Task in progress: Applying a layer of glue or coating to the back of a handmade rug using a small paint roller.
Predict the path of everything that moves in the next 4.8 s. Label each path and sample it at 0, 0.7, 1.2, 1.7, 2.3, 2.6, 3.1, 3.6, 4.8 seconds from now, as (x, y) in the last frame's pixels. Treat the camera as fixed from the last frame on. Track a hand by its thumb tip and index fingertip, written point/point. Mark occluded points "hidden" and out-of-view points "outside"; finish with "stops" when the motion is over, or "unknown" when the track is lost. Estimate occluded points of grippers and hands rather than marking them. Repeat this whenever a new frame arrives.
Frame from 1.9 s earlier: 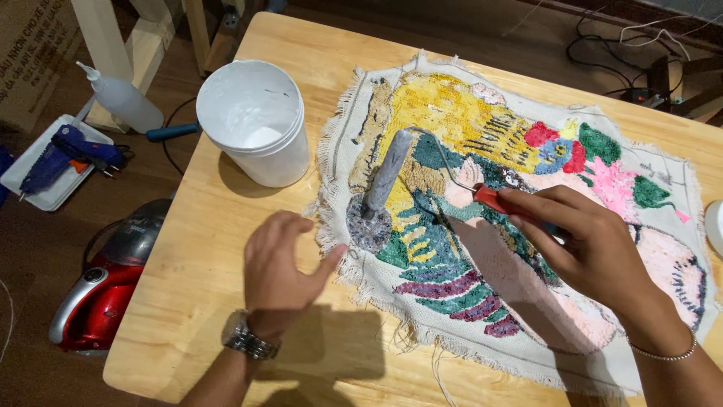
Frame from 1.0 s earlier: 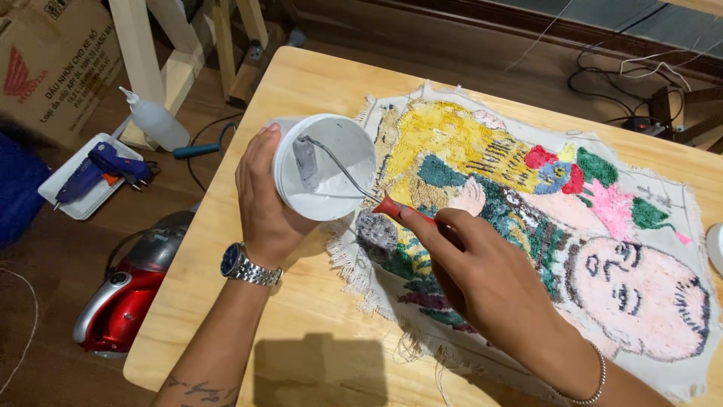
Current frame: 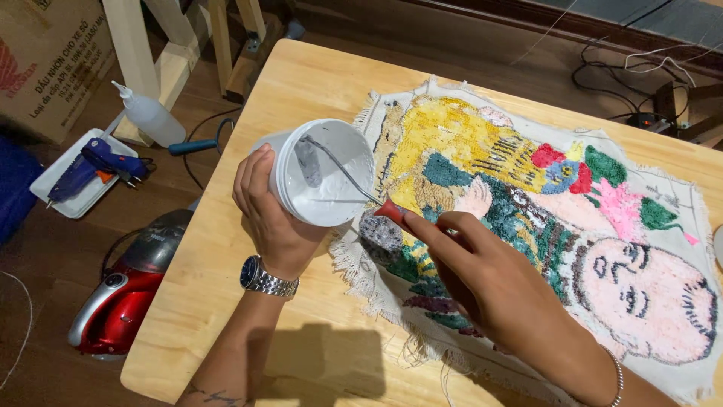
white plastic glue tub: (315, 172) (296, 156) (293, 157) (284, 157) (267, 155) (262, 152) (252, 145) (246, 138) (257, 127)
small paint roller with red handle: (383, 206) (480, 246) (467, 238) (529, 226) (605, 225) (588, 233) (631, 264) (598, 251) (602, 217)
left hand: (347, 201)/(268, 153) (332, 187)/(248, 140) (330, 189)/(246, 142) (325, 188)/(237, 142) (320, 188)/(227, 148) (317, 187)/(224, 147) (303, 185)/(215, 150) (294, 178)/(208, 148) (304, 176)/(231, 135)
right hand: (446, 271)/(402, 209) (519, 287)/(516, 256) (502, 283)/(500, 248) (553, 277)/(556, 245) (627, 268)/(639, 241) (611, 287)/(619, 254) (651, 315)/(664, 286) (619, 304)/(627, 270) (647, 250)/(634, 227)

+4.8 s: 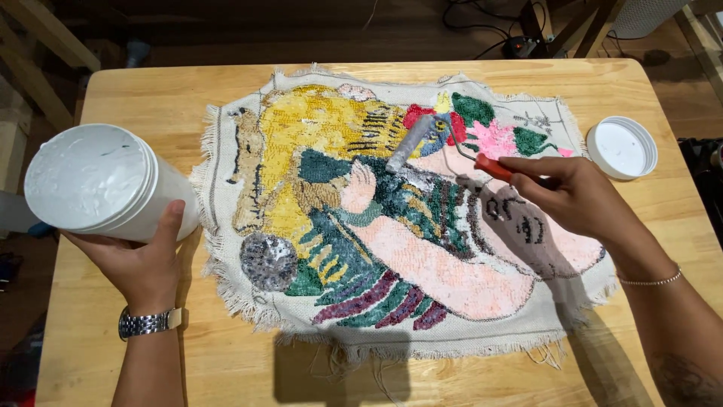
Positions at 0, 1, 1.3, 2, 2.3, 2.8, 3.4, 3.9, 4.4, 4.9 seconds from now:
white plastic glue tub: (107, 184) (112, 185) (111, 188) (108, 185) (114, 179) (74, 179) (299, 152) (359, 184) (360, 187) (326, 159)
small paint roller with red handle: (477, 161) (452, 142) (516, 143) (467, 139) (444, 142) (470, 158) (566, 153) (430, 228) (420, 227) (469, 200)
left hand: (184, 218)/(70, 206) (187, 218)/(81, 203) (188, 217)/(78, 209) (186, 213)/(73, 202) (190, 212)/(85, 197) (138, 208)/(31, 209) (328, 192)/(231, 118) (366, 215)/(305, 147) (365, 211)/(310, 153) (357, 201)/(266, 135)
right hand: (519, 179)/(505, 161) (495, 148)/(476, 139) (566, 146)/(548, 137) (508, 145)/(483, 130) (490, 151)/(467, 137) (514, 169)/(504, 161) (620, 204)/(614, 168) (489, 287)/(484, 239) (484, 282)/(463, 234) (514, 268)/(508, 224)

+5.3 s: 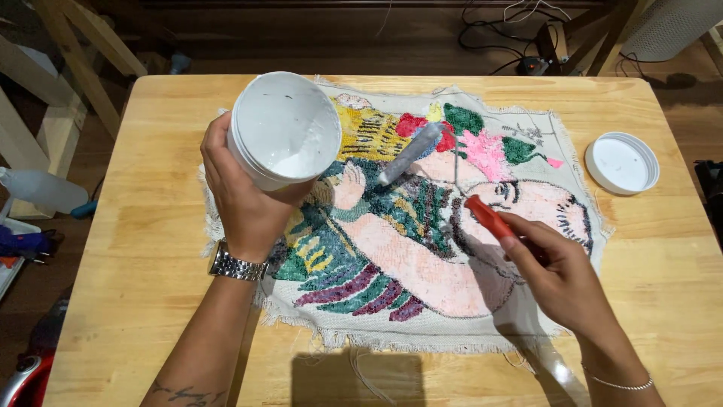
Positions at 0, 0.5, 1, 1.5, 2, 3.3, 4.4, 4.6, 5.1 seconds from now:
white plastic glue tub: (284, 131) (284, 131) (270, 127) (259, 128) (249, 121) (223, 116) (213, 117) (208, 117) (197, 122)
small paint roller with red handle: (468, 200) (443, 210) (421, 229) (440, 225) (457, 190) (451, 190) (451, 161) (442, 152) (414, 143)
left hand: (319, 174)/(229, 113) (323, 172)/(231, 116) (316, 167)/(217, 120) (306, 167)/(204, 123) (300, 167)/(196, 121) (284, 165)/(170, 122) (278, 165)/(161, 124) (273, 164)/(157, 123) (266, 167)/(147, 126)
right hand: (511, 242)/(503, 216) (480, 252)/(475, 222) (467, 271)/(454, 236) (484, 269)/(470, 231) (496, 208)/(493, 194) (492, 201)/(481, 185) (484, 156)/(472, 146) (479, 147)/(466, 139) (436, 134)/(430, 127)

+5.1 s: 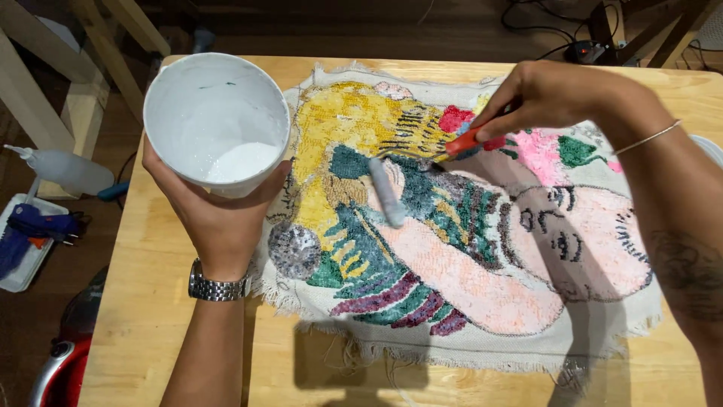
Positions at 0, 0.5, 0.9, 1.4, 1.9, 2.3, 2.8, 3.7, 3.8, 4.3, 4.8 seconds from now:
white plastic glue tub: (218, 124) (229, 128) (233, 128) (238, 125) (226, 129) (241, 125) (306, 145) (360, 179) (357, 178) (336, 153) (295, 136)
small paint roller with red handle: (447, 149) (449, 148) (457, 154) (437, 161) (482, 147) (440, 161) (596, 140) (415, 222) (414, 222) (463, 211) (495, 219)
left hand: (290, 174)/(165, 129) (296, 171)/(173, 131) (301, 171)/(182, 129) (304, 169)/(182, 127) (297, 172)/(173, 131) (306, 171)/(184, 124) (339, 186)/(244, 119) (368, 205)/(307, 149) (367, 203)/(306, 148) (367, 194)/(276, 134) (338, 178)/(234, 127)
right hand: (473, 141)/(467, 132) (485, 139)/(483, 129) (497, 144)/(492, 135) (474, 155)/(471, 142) (520, 142)/(517, 130) (474, 165)/(469, 153) (655, 190)/(650, 168) (488, 292)/(465, 231) (482, 287)/(464, 233) (516, 286)/(510, 240) (531, 256)/(529, 231)

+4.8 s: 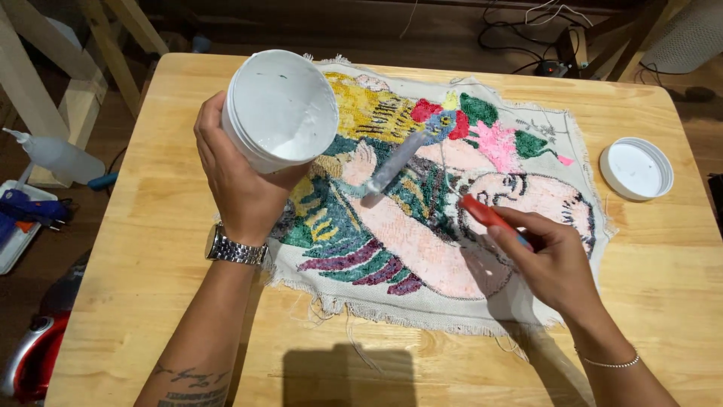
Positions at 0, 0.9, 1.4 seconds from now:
small paint roller with red handle: (462, 199) (450, 201) (429, 223)
right hand: (493, 231)/(493, 210) (484, 237)/(483, 210) (470, 253)/(461, 228)

